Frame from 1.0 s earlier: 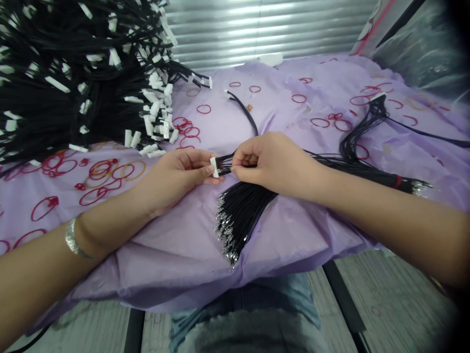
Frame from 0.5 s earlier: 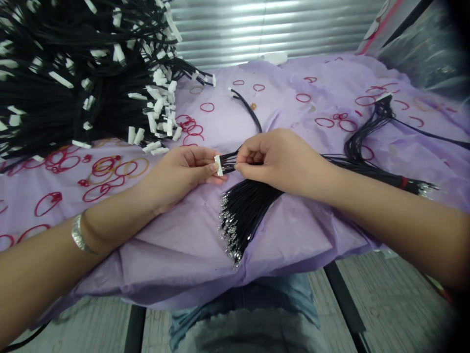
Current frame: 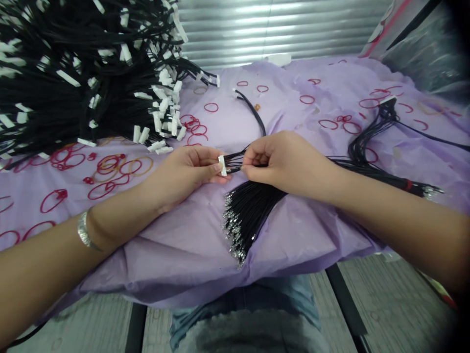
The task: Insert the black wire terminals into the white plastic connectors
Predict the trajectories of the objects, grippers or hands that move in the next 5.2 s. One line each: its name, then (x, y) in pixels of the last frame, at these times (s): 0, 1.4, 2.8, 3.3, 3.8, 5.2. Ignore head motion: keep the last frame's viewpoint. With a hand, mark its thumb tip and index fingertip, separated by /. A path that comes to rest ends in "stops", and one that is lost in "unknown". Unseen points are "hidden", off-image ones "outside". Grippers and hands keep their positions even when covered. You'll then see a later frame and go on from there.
black wire with metal terminal: (242, 168) (241, 168) (236, 167) (233, 167) (242, 154) (235, 164)
left hand: (229, 168)/(233, 164) (228, 168)/(234, 164) (230, 168)/(234, 164) (234, 168)/(235, 162) (231, 165)/(232, 158) (230, 165)/(232, 154)
right hand: (247, 170)/(247, 176) (247, 172)/(247, 177) (238, 168)/(240, 175) (235, 168)/(236, 177) (252, 156)/(245, 158) (238, 169)/(239, 175)

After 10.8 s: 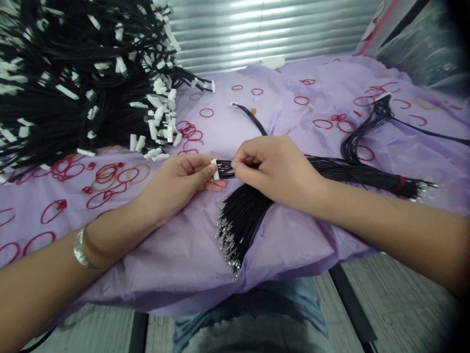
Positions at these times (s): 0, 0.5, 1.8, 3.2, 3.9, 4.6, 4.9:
right hand: (236, 165)/(239, 175) (239, 169)/(239, 176) (239, 171)/(238, 177) (232, 168)/(232, 176) (229, 172)/(230, 179) (233, 199)/(229, 199) (232, 188)/(232, 193)

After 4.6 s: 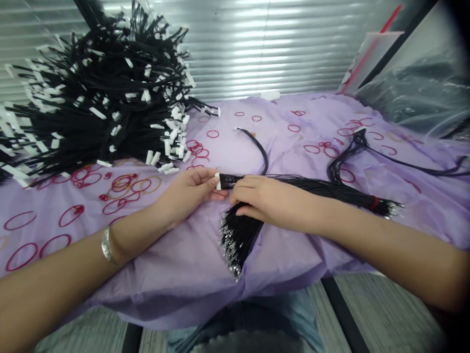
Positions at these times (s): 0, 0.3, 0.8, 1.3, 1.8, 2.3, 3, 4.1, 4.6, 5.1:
black wire with metal terminal: hidden (231, 201) (237, 178) (236, 181) (237, 209) (233, 187) (240, 183) (237, 185) (237, 183) (232, 185)
right hand: (235, 210)/(232, 210) (235, 200)/(235, 205) (239, 182)/(239, 185) (237, 183)/(238, 187) (238, 206)/(236, 208) (236, 191)/(233, 195) (244, 187)/(245, 193) (241, 187)/(242, 194) (240, 186)/(242, 193) (238, 188)/(236, 192)

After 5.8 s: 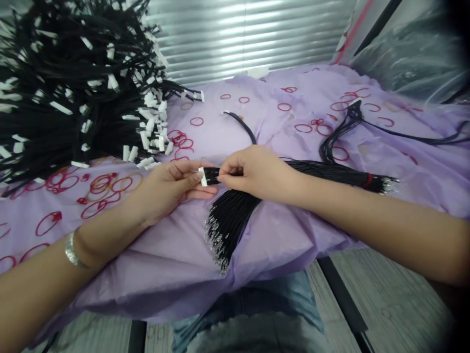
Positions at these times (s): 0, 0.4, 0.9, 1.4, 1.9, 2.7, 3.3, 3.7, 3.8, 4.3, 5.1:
white plastic connector with black wires: (203, 176) (203, 177) (205, 177) (208, 179) (204, 166) (201, 171) (202, 180) stops
black wire with metal terminal: hidden hidden hidden hidden hidden hidden hidden hidden hidden (224, 193) (222, 167)
left hand: (208, 176)/(215, 167) (209, 176)/(214, 165) (212, 182)/(214, 166) (214, 184)/(218, 169) (209, 172)/(212, 170) (207, 173)/(211, 158) (206, 168)/(214, 170) (208, 171)/(218, 172) (208, 170)/(218, 173) (202, 167)/(211, 169) (202, 167)/(209, 172)
right hand: (222, 178)/(224, 185) (220, 177)/(220, 183) (220, 178)/(221, 186) (221, 181)/(223, 189) (218, 178)/(219, 176) (223, 171)/(216, 174) (221, 177)/(220, 180) (212, 181)/(214, 190) (212, 180)/(214, 188) (226, 192)/(228, 197) (224, 169)/(228, 174)

